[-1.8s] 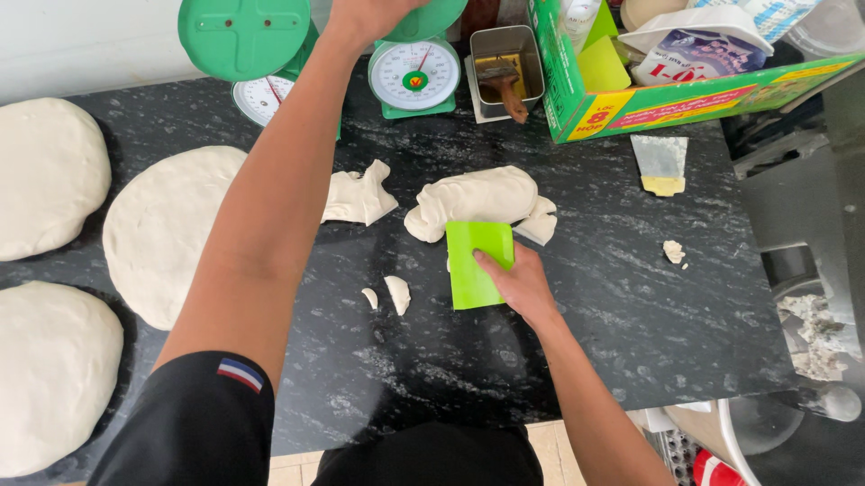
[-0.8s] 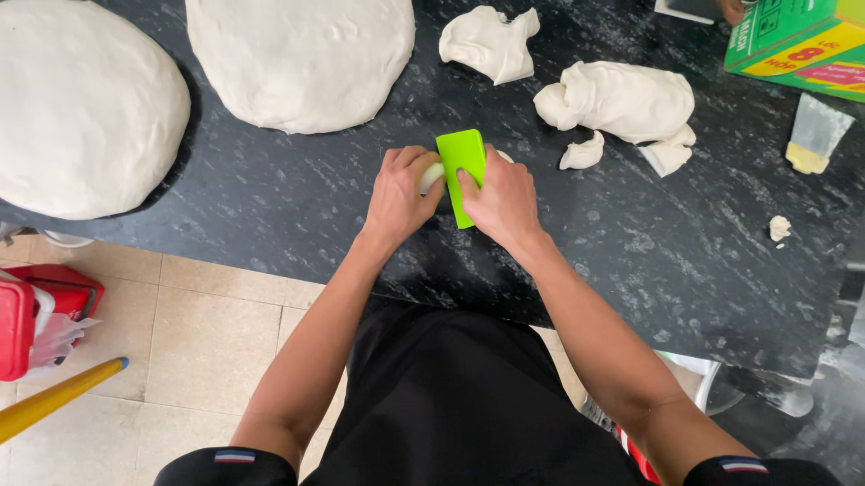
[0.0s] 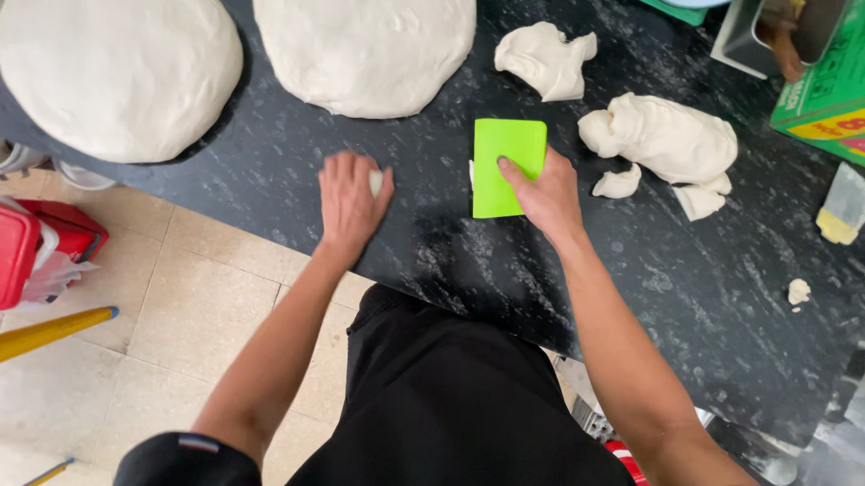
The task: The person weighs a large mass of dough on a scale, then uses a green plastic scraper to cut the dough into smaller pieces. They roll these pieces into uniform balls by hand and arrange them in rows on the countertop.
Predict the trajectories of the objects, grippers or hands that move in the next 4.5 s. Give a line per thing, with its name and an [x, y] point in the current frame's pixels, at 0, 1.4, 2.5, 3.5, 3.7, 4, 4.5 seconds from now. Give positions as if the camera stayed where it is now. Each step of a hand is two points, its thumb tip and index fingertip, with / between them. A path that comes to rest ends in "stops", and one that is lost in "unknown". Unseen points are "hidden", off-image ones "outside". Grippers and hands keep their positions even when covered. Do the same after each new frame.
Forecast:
green plastic dough scraper: [508, 167] [659, 233] [503, 190] [562, 184] [565, 186] [565, 184] [548, 69]
small dough ball: [372, 182] [280, 121] stops
small dough ball: hidden [598, 189] [487, 165] [487, 179] [487, 182] [490, 172] [497, 155]
left hand: [397, 171]/[387, 169] [593, 198]/[600, 177] [489, 177]/[493, 150] [534, 152]/[524, 143] [501, 178]/[489, 163] [533, 169]/[527, 164] [502, 154]/[501, 138]
right hand: [503, 165]/[509, 151] [653, 228]/[654, 220] [500, 188]/[503, 178] [563, 178]/[562, 173] [564, 178]/[565, 172] [563, 178]/[564, 173] [548, 64]/[557, 58]

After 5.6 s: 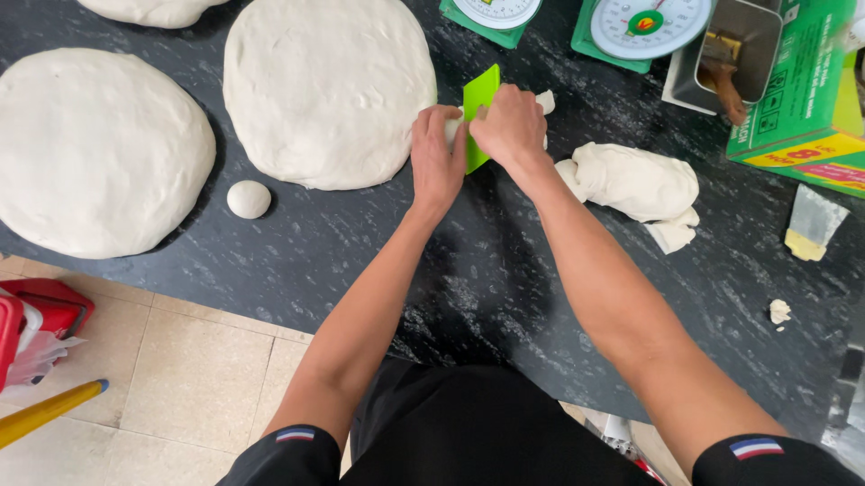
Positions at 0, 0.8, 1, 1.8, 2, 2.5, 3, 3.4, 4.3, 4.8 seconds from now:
green plastic dough scraper: [478, 116] [548, 226] [555, 230] [519, 225] [487, 227] [562, 157] [505, 72] [485, 177] [472, 217] [543, 231]
small dough ball: [453, 130] [448, 210] [447, 229] [407, 242] [247, 234] [219, 241] stops
irregular dough chunk: [543, 104] [543, 104] [543, 104] [543, 104] [543, 104] [543, 104] [501, 111] [500, 217] [525, 307] [525, 307]
left hand: [461, 129]/[456, 112] [503, 226]/[497, 223] [472, 219]/[464, 212] [417, 254]/[400, 222] [269, 245]/[242, 226] [307, 184]/[299, 163] [492, 113]/[477, 86] [481, 213]/[464, 198] [465, 212]/[460, 200] [468, 207]/[457, 200]
right hand: [482, 112]/[494, 110] [548, 221]/[546, 215] [554, 225]/[554, 217] [516, 223]/[516, 212] [483, 227]/[484, 216] [547, 164]/[556, 148] [510, 83]/[513, 69] [489, 175]/[497, 161] [475, 208]/[485, 198] [539, 220]/[547, 206]

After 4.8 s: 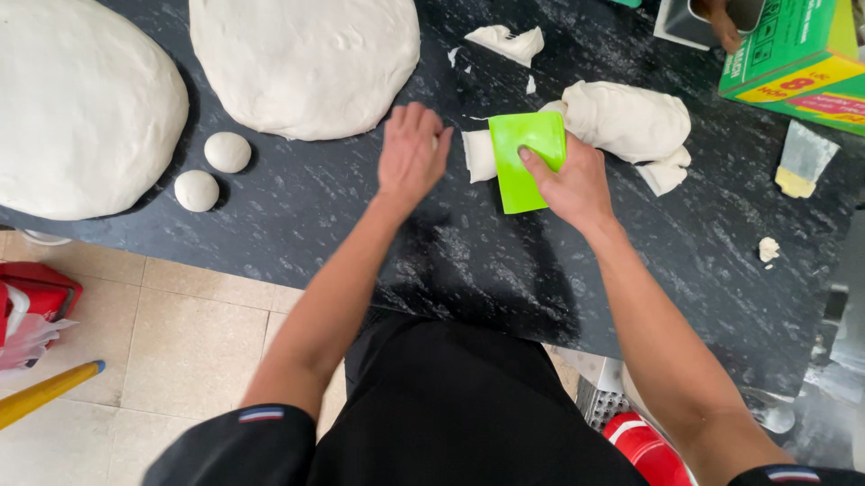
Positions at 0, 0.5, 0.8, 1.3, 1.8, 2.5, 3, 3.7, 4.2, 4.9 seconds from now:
green plastic dough scraper: [527, 162] [516, 160] [511, 170] [495, 178] [446, 192] [472, 173] [434, 179] [531, 143] [517, 134] [552, 149]
small dough ball: hidden hidden [408, 139] [444, 184] [425, 200] [393, 191] [163, 222] stops
small dough ball: hidden hidden hidden hidden hidden hidden hidden hidden [494, 168] [423, 171]
irregular dough chunk: [480, 154] [480, 154] [480, 154] [480, 154] [480, 154] [480, 154] [480, 154] [478, 161] [490, 148] [501, 135]
left hand: [451, 146]/[440, 139] [465, 166]/[457, 164] [430, 140]/[419, 142] [457, 198]/[452, 157] [433, 197]/[426, 177] [396, 177]/[387, 172] [192, 216]/[158, 208] [486, 178]/[478, 118] [503, 181]/[500, 152] [442, 166]/[428, 158]
right hand: [523, 149]/[530, 136] [511, 153]/[519, 139] [506, 161]/[514, 146] [493, 172]/[497, 157] [443, 191]/[450, 179] [465, 165]/[469, 151] [424, 175]/[430, 163] [524, 136]/[532, 124] [515, 127]/[522, 117] [548, 136]/[555, 121]

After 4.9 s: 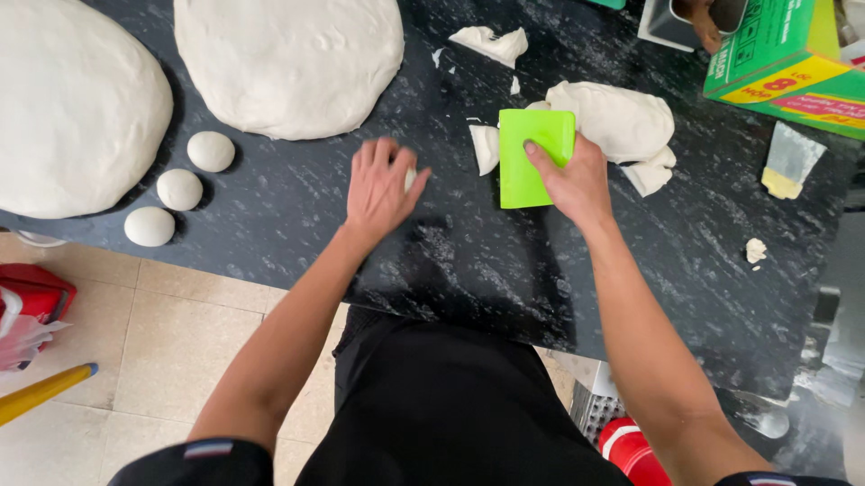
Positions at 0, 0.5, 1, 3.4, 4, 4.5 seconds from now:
green plastic dough scraper: [535, 158] [527, 155] [527, 145] [546, 150] [550, 145] [514, 159]
small dough ball: [408, 178] [418, 146] hidden outside [254, 172] [254, 172]
left hand: [427, 173]/[413, 165] [436, 135]/[424, 136] [477, 147]/[464, 144] outside [309, 181]/[271, 151] [493, 149]/[491, 117]
right hand: [531, 145]/[538, 130] [522, 146]/[531, 133] [524, 144]/[532, 133] [549, 141]/[551, 133] [548, 137]/[557, 128] [510, 145]/[515, 135]

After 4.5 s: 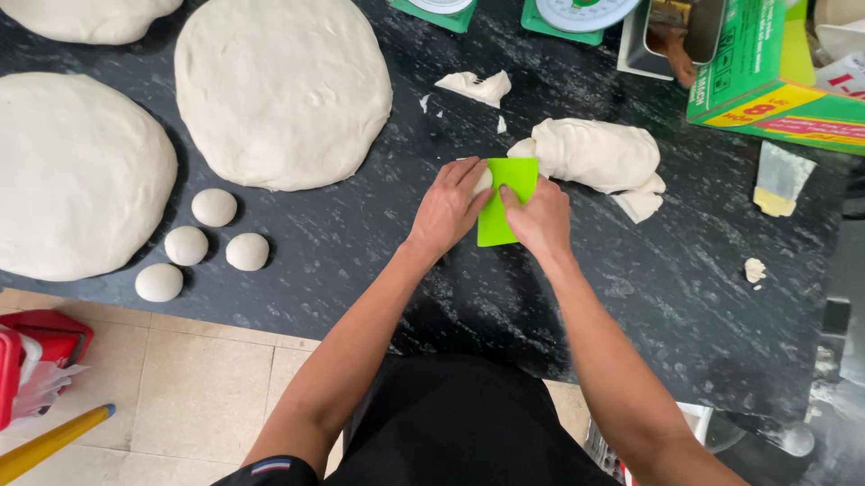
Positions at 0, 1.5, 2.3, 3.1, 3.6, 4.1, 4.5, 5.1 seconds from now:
green plastic dough scraper: [507, 200] [462, 95] [553, 170] [549, 165] [504, 118] [466, 82] [523, 146] [565, 186]
small dough ball: [481, 181] [439, 84] [421, 229] [466, 231] [430, 185] [450, 67] [440, 231] [436, 162]
left hand: [486, 192]/[481, 162] [449, 85]/[447, 55] [441, 224]/[428, 217] [482, 221]/[473, 212] [441, 185]/[437, 169] [460, 65]/[460, 51] [448, 215]/[441, 205] [456, 150]/[444, 152]
right hand: [502, 188]/[507, 176] [462, 87]/[467, 85] [555, 163]/[552, 155] [548, 157]/[547, 149] [509, 104]/[511, 104] [472, 72]/[474, 72] [530, 135]/[526, 129] [572, 178]/[567, 168]

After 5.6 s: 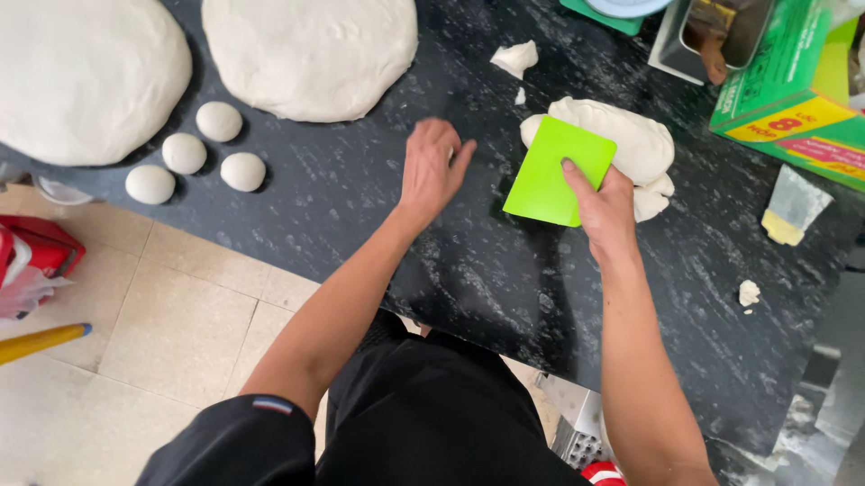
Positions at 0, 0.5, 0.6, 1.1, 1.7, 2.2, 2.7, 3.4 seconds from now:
green plastic dough scraper: [558, 171] [417, 177] [394, 182] [460, 242] [578, 242] [571, 106] [537, 160] [558, 196]
small dough ball: [447, 154] [210, 190] [208, 207] stops
thick dough log: [618, 139] [618, 139] [618, 139] [618, 139] [618, 139] [607, 156] [599, 189] [632, 154]
left hand: [467, 141]/[455, 135] [221, 193]/[195, 171] [150, 182]/[161, 163] [385, 206]/[399, 193] [511, 211]/[515, 191] [554, 155]/[540, 127] [545, 206]/[524, 182] [540, 207]/[536, 173]
right hand: [566, 163]/[564, 153] [414, 172]/[418, 163] [386, 188]/[395, 172] [452, 247]/[464, 233] [569, 243]/[588, 227] [589, 123]/[594, 105] [545, 183]/[548, 171] [558, 187]/[570, 180]

